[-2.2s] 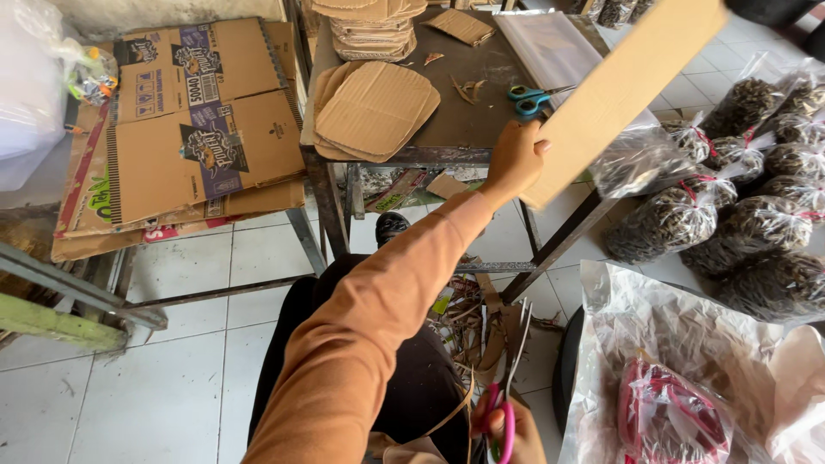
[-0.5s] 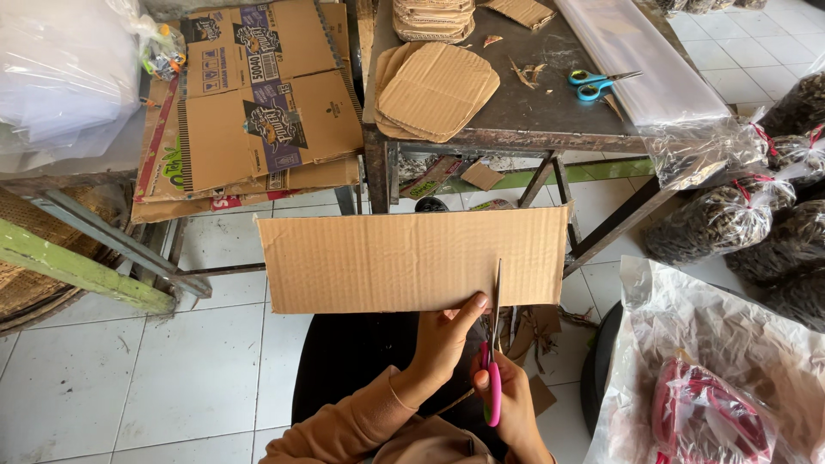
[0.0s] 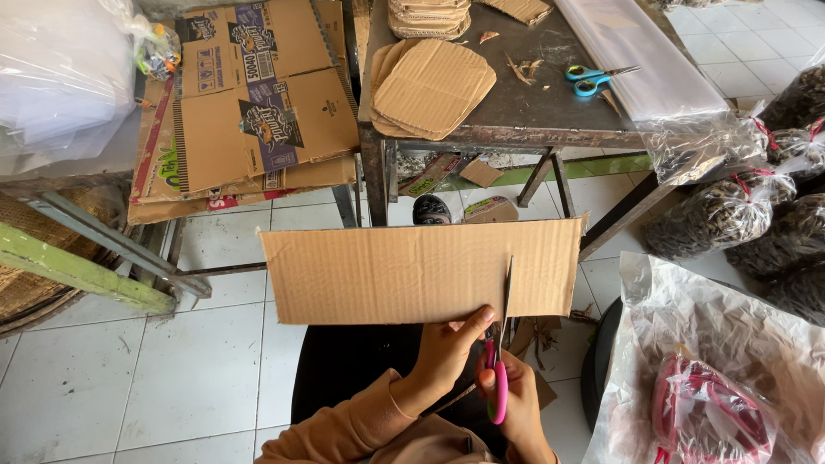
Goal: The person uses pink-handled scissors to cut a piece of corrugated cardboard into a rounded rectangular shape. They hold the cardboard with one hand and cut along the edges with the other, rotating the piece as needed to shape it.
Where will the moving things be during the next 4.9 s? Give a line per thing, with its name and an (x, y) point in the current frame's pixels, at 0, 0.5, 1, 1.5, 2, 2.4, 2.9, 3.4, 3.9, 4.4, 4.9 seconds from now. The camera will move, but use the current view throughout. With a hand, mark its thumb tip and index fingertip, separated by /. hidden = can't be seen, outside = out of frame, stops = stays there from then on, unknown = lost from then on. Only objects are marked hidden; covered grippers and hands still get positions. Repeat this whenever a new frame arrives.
corrugated cardboard piece: (420, 272) (438, 281) (446, 286) (409, 286) (396, 302) (403, 298) (406, 276) (407, 293) (415, 296) (410, 273) (402, 260)
pink-handled scissors: (499, 345) (516, 350) (529, 338) (550, 327) (552, 312) (550, 322) (523, 330) (496, 334) (512, 333) (512, 332) (502, 332)
left hand: (488, 313)/(489, 325) (507, 333)/(505, 338) (508, 341)/(508, 349) (493, 337)/(498, 329) (478, 332)/(479, 331) (483, 335)/(484, 333) (439, 300)/(451, 291) (452, 317)/(476, 329) (456, 321)/(473, 324) (440, 305)/(448, 300) (445, 303)/(449, 294)
right hand: (485, 369)/(477, 373) (502, 366)/(494, 373) (516, 355)/(501, 372) (516, 337)/(513, 334) (512, 325)/(517, 319) (510, 334)/(515, 325) (523, 349)/(483, 327) (500, 356)/(459, 347) (511, 361)/(474, 346) (517, 366)/(479, 350) (489, 355)/(480, 361)

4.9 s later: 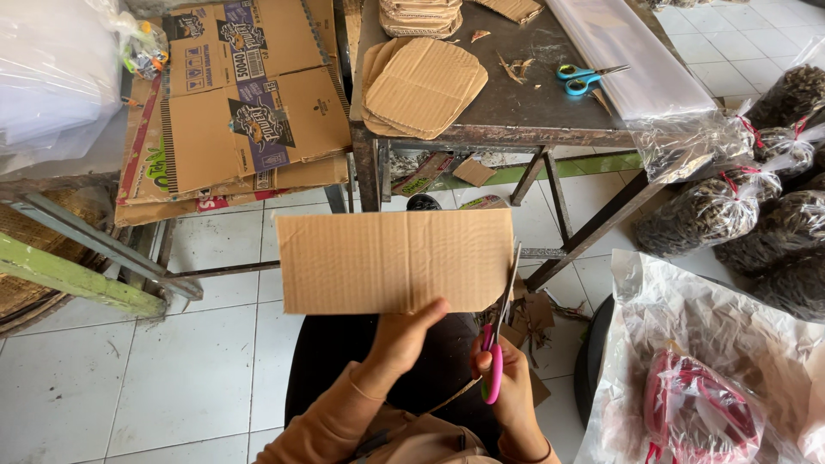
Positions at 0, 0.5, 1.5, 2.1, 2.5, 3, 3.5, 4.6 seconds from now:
corrugated cardboard piece: (397, 262) (392, 266) (400, 238) (419, 219) (456, 288) (448, 312) (451, 313) (407, 304)
pink-handled scissors: (498, 333) (499, 338) (511, 341) (520, 339) (536, 335) (502, 346) (503, 353) (498, 361)
left hand: (441, 304)/(444, 296) (460, 311)/(461, 305) (444, 327)/(442, 285) (427, 321)/(441, 266) (433, 271)/(431, 281) (409, 281)/(410, 282) (414, 280)/(411, 279) (431, 270)/(414, 262)
right hand: (485, 356)/(475, 362) (482, 359)/(478, 361) (496, 364)/(492, 363) (502, 354)/(495, 360) (493, 354)/(500, 349) (485, 376)/(479, 340) (490, 380)/(484, 369) (483, 389)/(487, 388)

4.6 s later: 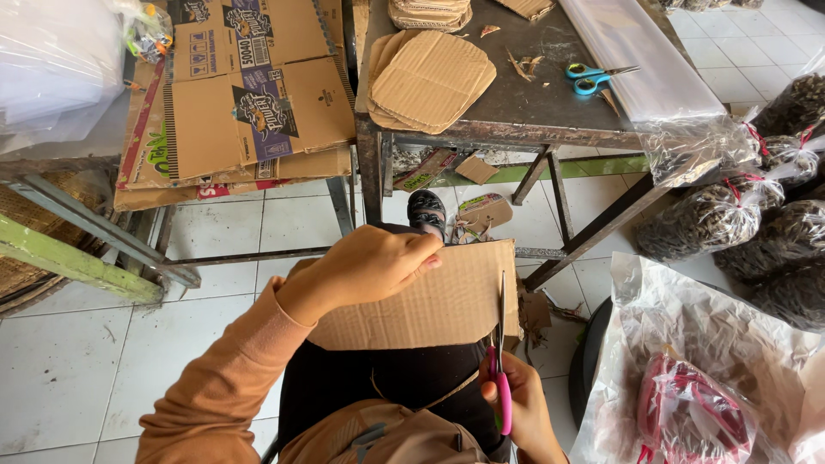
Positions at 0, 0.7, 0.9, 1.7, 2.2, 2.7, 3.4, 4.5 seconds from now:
corrugated cardboard piece: (412, 299) (441, 261) (420, 277) (392, 300) (392, 312) (385, 311) (303, 257) (389, 313)
pink-handled scissors: (500, 358) (520, 344) (506, 354) (498, 353) (499, 357) (494, 348) (490, 392) (495, 360)
left hand: (437, 266)/(421, 257) (430, 327)/(400, 310) (443, 341)/(444, 335) (442, 341)/(444, 342) (443, 347)/(446, 344) (443, 345)/(446, 351) (373, 279)/(378, 279) (437, 353)/(442, 357)
right hand: (485, 387)/(488, 385) (508, 370)/(489, 359) (500, 383)/(478, 365) (497, 387)/(471, 369) (509, 392)/(462, 364) (487, 377)/(466, 373) (497, 405)/(454, 397) (495, 379)/(471, 374)

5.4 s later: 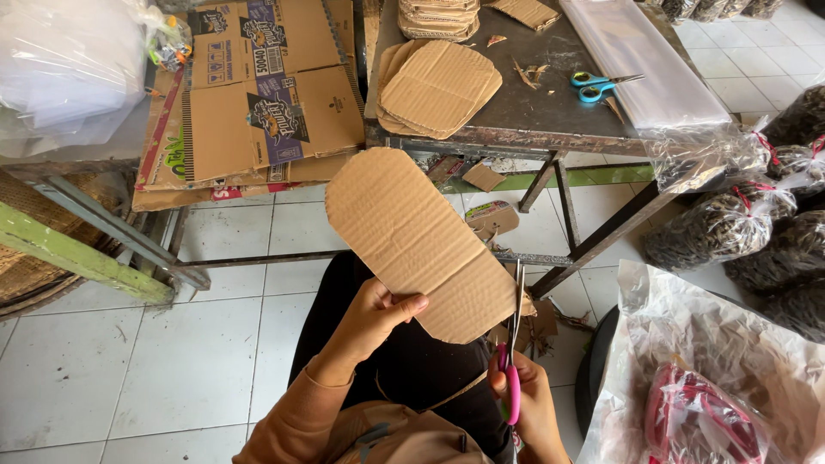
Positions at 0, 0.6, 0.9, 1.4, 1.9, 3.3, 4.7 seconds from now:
corrugated cardboard piece: (423, 245) (396, 244) (397, 251) (434, 277) (433, 274) (413, 299) (403, 293)
pink-handled scissors: (511, 354) (525, 348) (491, 360) (537, 357) (678, 325) (502, 379) (476, 362)
left hand: (429, 299)/(424, 300) (411, 284)/(420, 293) (424, 300)/(430, 303) (453, 326)/(456, 340) (459, 327)/(465, 334) (455, 344)/(460, 346) (443, 328)/(459, 332)
right hand: (497, 375)/(494, 381) (524, 379)/(486, 356) (476, 389)/(458, 367) (533, 374)/(495, 362) (722, 337)/(642, 323) (466, 397)/(482, 379) (471, 386)/(449, 356)

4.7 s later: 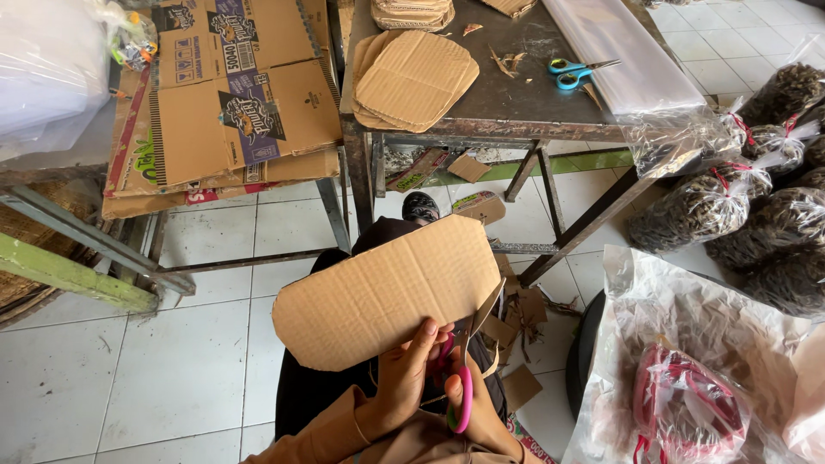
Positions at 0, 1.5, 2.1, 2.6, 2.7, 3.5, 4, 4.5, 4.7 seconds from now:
corrugated cardboard piece: (387, 293) (397, 291) (396, 291) (388, 286) (386, 278) (413, 234) (411, 237) (413, 244) (410, 235)
pink-handled scissors: (463, 358) (486, 346) (494, 348) (493, 347) (493, 343) (510, 334) (498, 348) (503, 347) (514, 339)
left hand: (428, 326)/(445, 329) (428, 331)/(434, 330) (420, 338)/(422, 332) (412, 336)/(414, 332) (409, 334)/(410, 330) (418, 315)/(416, 287) (421, 318)/(420, 292) (421, 324)/(419, 298) (410, 309)/(416, 294)
right hand: (457, 383)/(436, 354) (468, 368)/(461, 362) (494, 381)/(469, 360) (488, 379)/(470, 362) (488, 374)/(471, 365) (497, 353)/(489, 360) (487, 376)/(479, 354) (491, 370)/(487, 357) (501, 351)/(488, 355)

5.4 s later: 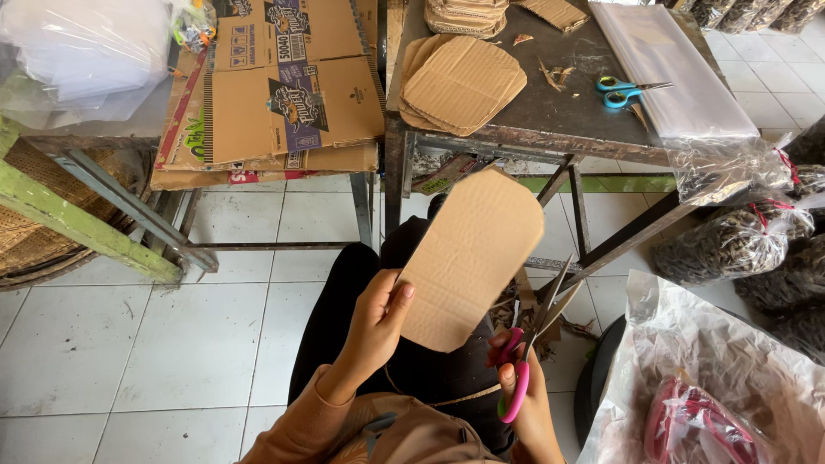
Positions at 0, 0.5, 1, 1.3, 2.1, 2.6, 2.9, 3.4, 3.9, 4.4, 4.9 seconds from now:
corrugated cardboard piece: (467, 258) (461, 331) (421, 286) (383, 263) (413, 264) (415, 250) (395, 240) (402, 248) (405, 249) (406, 254) (422, 265)
pink-handled scissors: (526, 348) (587, 335) (534, 338) (469, 360) (516, 335) (525, 344) (483, 365) (475, 358) (477, 361) (481, 360) (486, 353)
left hand: (413, 288)/(420, 282) (385, 273)/(400, 261) (450, 323)/(456, 318) (429, 294)/(437, 280) (431, 320)/(423, 287) (391, 268)/(388, 263) (363, 259)/(372, 261) (366, 263)/(371, 252) (370, 261)/(373, 251) (374, 262)/(379, 258) (388, 275)/(376, 255)
right hand: (506, 365)/(497, 340) (544, 340)/(546, 328) (511, 338)/(496, 338) (461, 380)/(439, 353) (492, 369)/(505, 345) (501, 366)/(499, 345) (455, 385)/(469, 349) (449, 384)/(473, 365) (448, 385)/(481, 361) (453, 381)/(483, 382) (455, 372)/(489, 378)

